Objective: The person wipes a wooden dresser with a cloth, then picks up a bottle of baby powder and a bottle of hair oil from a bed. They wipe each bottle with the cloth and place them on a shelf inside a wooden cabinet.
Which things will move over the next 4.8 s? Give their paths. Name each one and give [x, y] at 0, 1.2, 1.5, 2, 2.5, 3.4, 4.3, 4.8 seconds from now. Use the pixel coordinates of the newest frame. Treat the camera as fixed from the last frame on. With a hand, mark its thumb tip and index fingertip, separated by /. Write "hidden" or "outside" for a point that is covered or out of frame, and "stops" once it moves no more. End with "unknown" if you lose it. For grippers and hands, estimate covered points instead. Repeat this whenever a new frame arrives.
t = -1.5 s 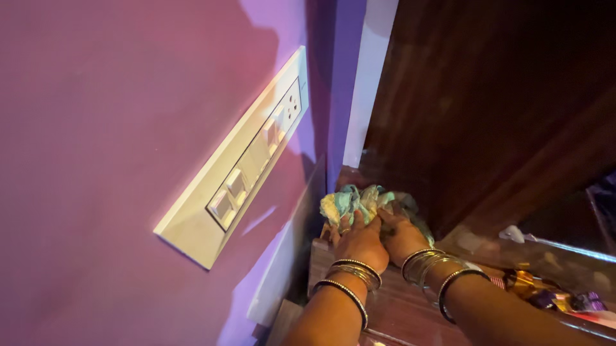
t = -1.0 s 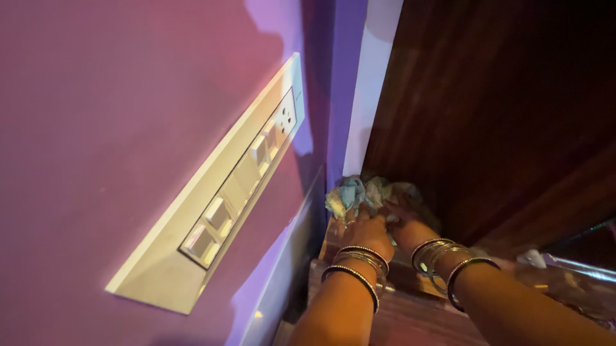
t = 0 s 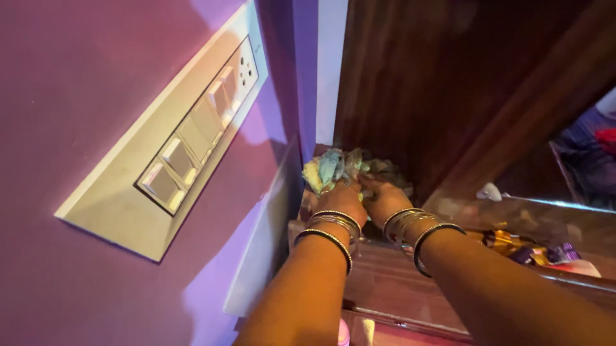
yellow and teal cloth: [348, 171] [361, 182] [362, 179] [366, 164] [363, 148] [368, 154] [367, 190] [362, 169]
left hand: [356, 208]/[358, 186] [360, 214]/[364, 201] [363, 215]/[365, 194] [367, 192]/[371, 177] [360, 176]/[364, 161] [364, 184]/[366, 170] [360, 219]/[370, 207] [352, 201]/[366, 185]
right hand: [364, 202]/[359, 178] [363, 215]/[365, 188] [366, 210]/[365, 184] [369, 196]/[372, 185] [367, 173]/[369, 159] [370, 181]/[369, 164] [375, 223]/[376, 198] [371, 199]/[372, 180]

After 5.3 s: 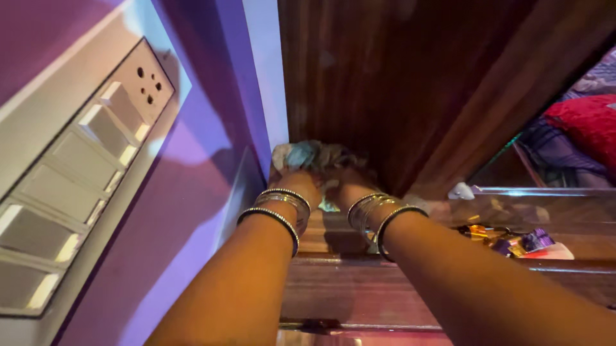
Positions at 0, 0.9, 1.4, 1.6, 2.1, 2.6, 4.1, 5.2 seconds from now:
yellow and teal cloth: [316, 158] [328, 156] [331, 188] [329, 196] [325, 216] [324, 209] [353, 210] [328, 203]
small white plug: [441, 242] [441, 242] [441, 242] [441, 242] [441, 242] [441, 242] [451, 239] [393, 220]
left hand: [318, 191]/[315, 184] [324, 186]/[325, 178] [322, 225]/[332, 203] [322, 236]/[334, 210] [317, 255]/[331, 238] [328, 255]/[327, 226] [361, 227]/[312, 193] [309, 206]/[280, 186]
right hand: [330, 196]/[318, 179] [333, 191]/[331, 172] [342, 224]/[343, 209] [347, 229]/[351, 218] [349, 251]/[353, 230] [349, 245]/[347, 218] [441, 245]/[466, 245] [415, 212]/[397, 217]

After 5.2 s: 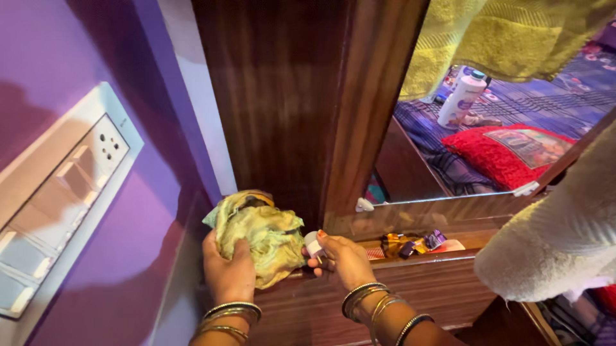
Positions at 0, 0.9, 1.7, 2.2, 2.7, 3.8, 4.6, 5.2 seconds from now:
yellow and teal cloth: [258, 235] [277, 238] [280, 233] [284, 238] [281, 236] [277, 238] [278, 236] [281, 240]
small white plug: [314, 243] [290, 243] [292, 233] [299, 238] [299, 240] [292, 223] [298, 225] [293, 234]
left hand: [242, 239]/[220, 228] [269, 238]/[266, 223] [289, 234]/[267, 227] [289, 240]/[276, 228] [284, 241]/[271, 228] [281, 231]/[273, 227] [266, 227]/[265, 231] [283, 233]/[266, 238]
right hand: [322, 233]/[313, 240] [289, 255]/[290, 234] [296, 232]/[291, 228] [302, 227]/[298, 232] [291, 248]/[291, 233] [295, 225]/[295, 218] [308, 222]/[298, 224] [299, 236]/[288, 229]

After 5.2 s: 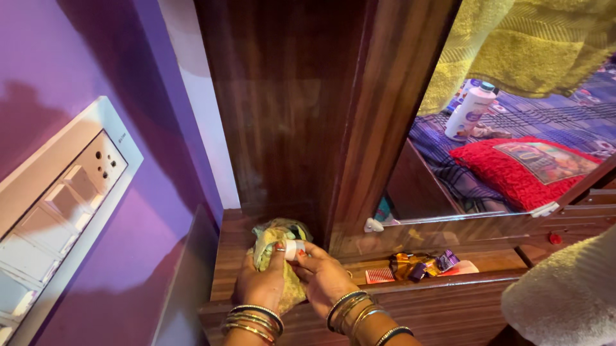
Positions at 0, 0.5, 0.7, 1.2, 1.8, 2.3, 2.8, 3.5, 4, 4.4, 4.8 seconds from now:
yellow and teal cloth: [281, 256] [278, 256] [279, 257] [277, 245] [306, 264] [305, 260] [277, 259] [204, 271] [250, 224] [287, 226] [271, 226]
small white plug: [294, 250] [296, 253] [321, 258] [366, 253] [369, 245] [362, 252] [337, 256] [316, 270] [310, 278] [319, 274] [314, 277]
left hand: [283, 249]/[265, 253] [261, 250]/[261, 253] [252, 248]/[256, 256] [280, 262]/[261, 228] [350, 297]/[354, 269] [344, 279]/[342, 279] [307, 305]/[315, 280] [224, 296]/[227, 298] [265, 238]/[273, 216] [307, 263]/[312, 238] [285, 272]/[298, 246]
right hand: [299, 252]/[288, 244] [302, 256]/[299, 247] [326, 261]/[325, 257] [373, 252]/[371, 253] [372, 243]/[375, 239] [361, 248]/[366, 245] [337, 255]/[343, 250] [319, 267]/[325, 260] [310, 276]/[318, 267] [314, 273]/[320, 269] [315, 275]/[325, 269]

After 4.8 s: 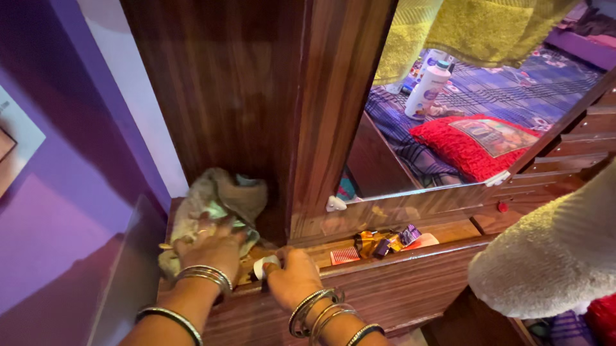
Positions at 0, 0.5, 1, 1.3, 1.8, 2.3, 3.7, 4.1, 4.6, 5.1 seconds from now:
yellow and teal cloth: [214, 216] [150, 236] [151, 221] [171, 231] [159, 262] [196, 293] [300, 296] [365, 274] [308, 284] [321, 293]
small white plug: [267, 266] [261, 271] [255, 263] [260, 259] [268, 265] [279, 272] stops
left hand: [232, 265]/[247, 235] [163, 261]/[177, 243] [169, 254]/[172, 194] [177, 261]/[189, 206] [151, 295]/[167, 235] [181, 333]/[177, 264] [344, 316]/[331, 287] [380, 329]/[372, 308] [309, 304]/[282, 312] [331, 300]/[309, 312]
right hand: [267, 264]/[278, 256] [260, 268]/[271, 260] [258, 255]/[267, 256] [263, 250]/[273, 249] [257, 273]/[265, 248] [267, 286]/[270, 269] [344, 292]/[342, 289] [377, 287]/[374, 280] [331, 293]/[333, 282] [361, 310]/[349, 311]

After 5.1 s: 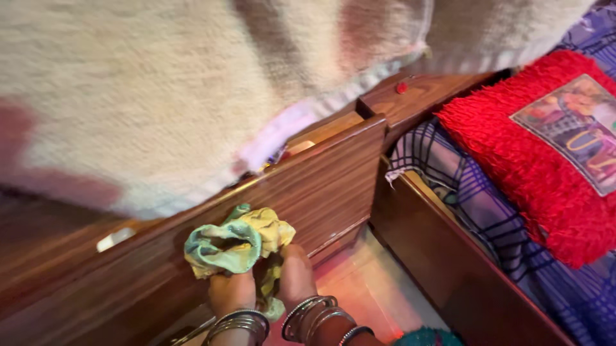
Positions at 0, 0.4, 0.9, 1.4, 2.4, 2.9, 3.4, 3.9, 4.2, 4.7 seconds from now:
yellow and teal cloth: [239, 244] [294, 229] [343, 216] [341, 222] [298, 276] [338, 272] [420, 275] [545, 267] outside outside
left hand: [249, 249]/[233, 267] [302, 234]/[286, 233] [352, 220]/[340, 219] [347, 228]/[336, 230] [285, 285]/[277, 275] [349, 282]/[343, 262] [420, 290]/[410, 253] [555, 294]/[528, 243] outside outside
right hand: [287, 250]/[277, 254] [337, 245]/[327, 245] [381, 217]/[364, 218] [362, 226]/[361, 226] [328, 288]/[322, 279] [351, 303]/[350, 282] [524, 295]/[504, 286] outside outside outside

